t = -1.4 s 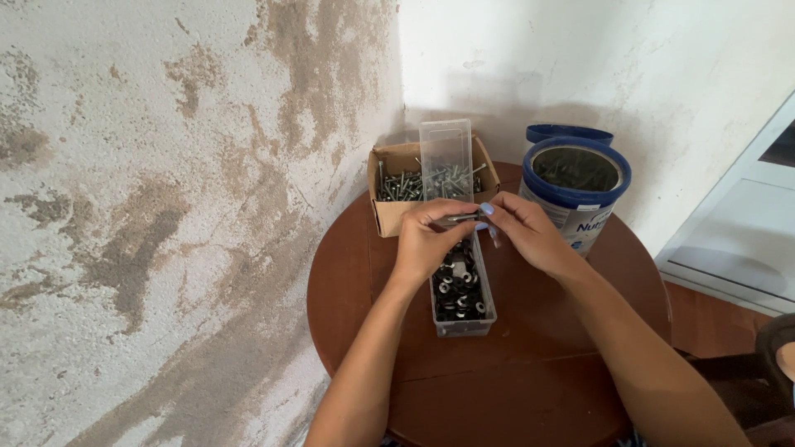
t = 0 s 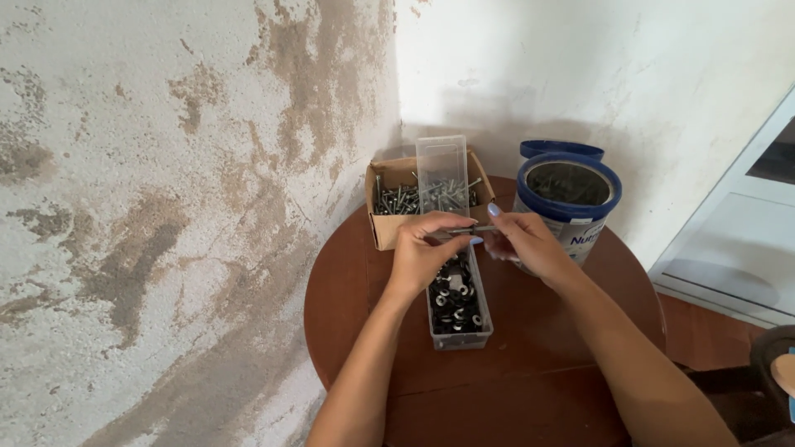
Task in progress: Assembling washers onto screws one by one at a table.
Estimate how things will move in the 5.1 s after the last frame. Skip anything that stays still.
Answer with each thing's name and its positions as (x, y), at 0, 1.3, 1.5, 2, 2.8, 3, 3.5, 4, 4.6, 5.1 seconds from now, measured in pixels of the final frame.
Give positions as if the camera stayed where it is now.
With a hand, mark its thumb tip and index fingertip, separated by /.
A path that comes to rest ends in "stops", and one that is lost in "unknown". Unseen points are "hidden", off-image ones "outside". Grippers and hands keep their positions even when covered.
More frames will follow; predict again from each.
right hand: (490, 209)/(486, 248) (485, 220)/(484, 239) (488, 226)/(484, 226) (484, 210)/(489, 249) (492, 201)/(487, 242) (491, 203)/(488, 240) (495, 210)/(490, 223) (501, 205)/(487, 213) (494, 223)/(487, 210) (495, 213)/(488, 229)

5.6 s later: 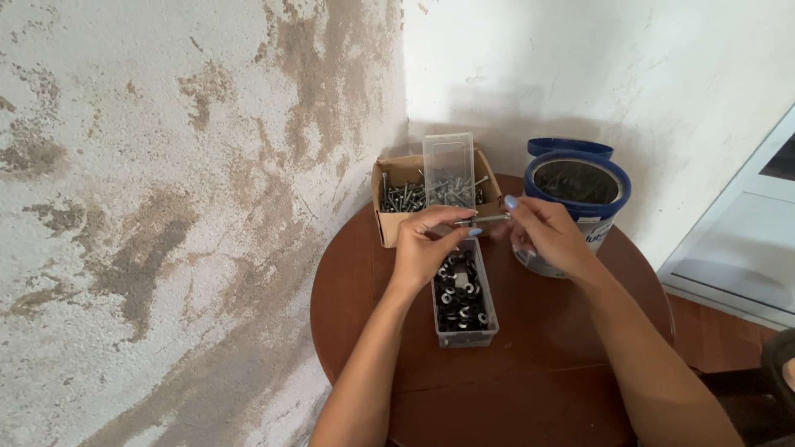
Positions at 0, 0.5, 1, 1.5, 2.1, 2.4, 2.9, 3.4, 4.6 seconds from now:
right hand: (506, 200)/(495, 219) (503, 212)/(499, 219) (509, 210)/(494, 214) (504, 207)/(496, 217) (505, 205)/(499, 208) (505, 204)/(504, 232) (505, 219)/(504, 200) (508, 198)/(511, 240) (506, 207)/(494, 222)

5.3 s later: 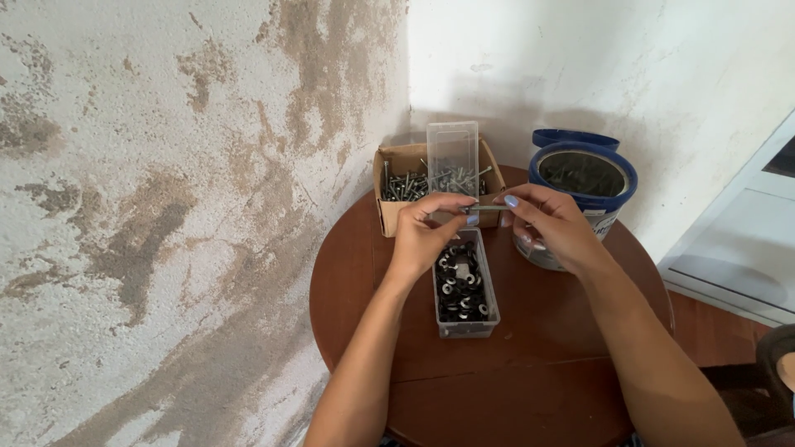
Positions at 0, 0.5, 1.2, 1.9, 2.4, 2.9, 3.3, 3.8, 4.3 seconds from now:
long silver screw: (488, 207) (491, 207) (488, 208) (486, 215) (489, 212) (507, 214) hidden hidden hidden
left hand: (475, 214)/(474, 194) (475, 215)/(473, 195) (477, 216)/(473, 198) (460, 208)/(461, 217) (455, 214)/(455, 229) (475, 292)/(462, 294) (477, 272)/(465, 284) (481, 281)/(471, 290) (477, 255)/(469, 263)
right hand: (511, 201)/(498, 200) (506, 216)/(508, 197) (496, 204)/(493, 211) (495, 222)/(488, 214) (501, 220)/(495, 214) (506, 206)/(505, 200) (463, 216)/(453, 207) (427, 103)/(423, 86) (570, 197)/(568, 194)

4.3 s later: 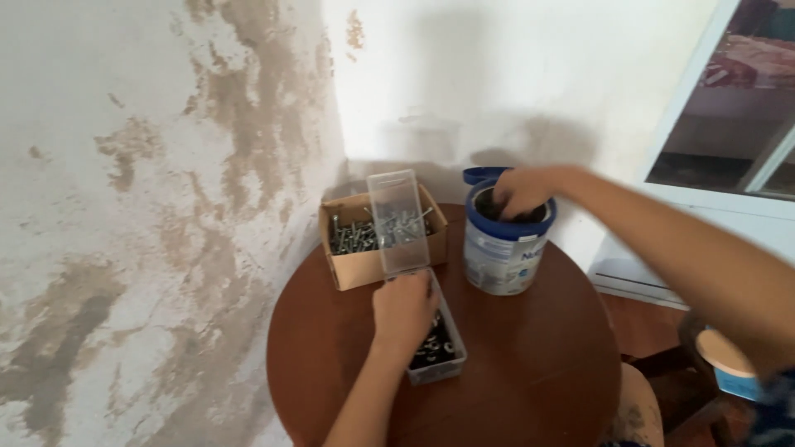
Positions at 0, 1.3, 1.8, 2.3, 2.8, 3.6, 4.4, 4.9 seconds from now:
long silver screw: hidden (476, 168) (428, 251) (429, 250) (433, 250) stops
left hand: (429, 291)/(422, 300) (430, 256)/(431, 274) (397, 241)/(405, 273) (403, 241)/(411, 269) (411, 244)/(421, 270) stops
right hand: (499, 221)/(497, 218) (478, 176)/(464, 170) (455, 256)/(448, 239) (446, 260)/(444, 237) (453, 235)/(448, 247) (454, 239)/(455, 257) (452, 241)/(452, 259) (453, 260)/(450, 243)

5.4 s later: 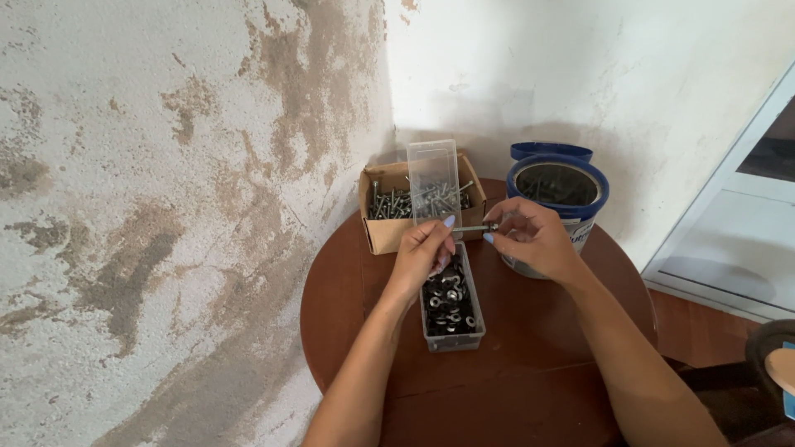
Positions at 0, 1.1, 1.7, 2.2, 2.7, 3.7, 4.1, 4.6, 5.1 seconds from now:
right hand: (489, 238)/(490, 214) (489, 242)/(490, 221) (489, 238)/(489, 214) (488, 228)/(489, 239) (489, 240)/(489, 219) (489, 238)/(489, 218) (489, 222)/(484, 234) (487, 236)/(490, 220) (486, 235)/(488, 211)

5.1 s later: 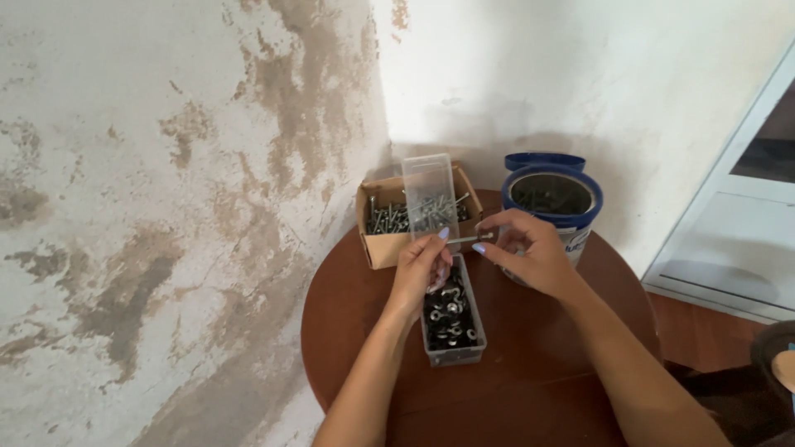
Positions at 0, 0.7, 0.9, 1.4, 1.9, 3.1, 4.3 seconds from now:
right hand: (481, 247)/(482, 223) (483, 243)/(483, 248) (483, 241)/(482, 249) (486, 251)/(485, 233) (489, 231)/(484, 245) (488, 230)/(478, 234) (479, 255)/(481, 230)

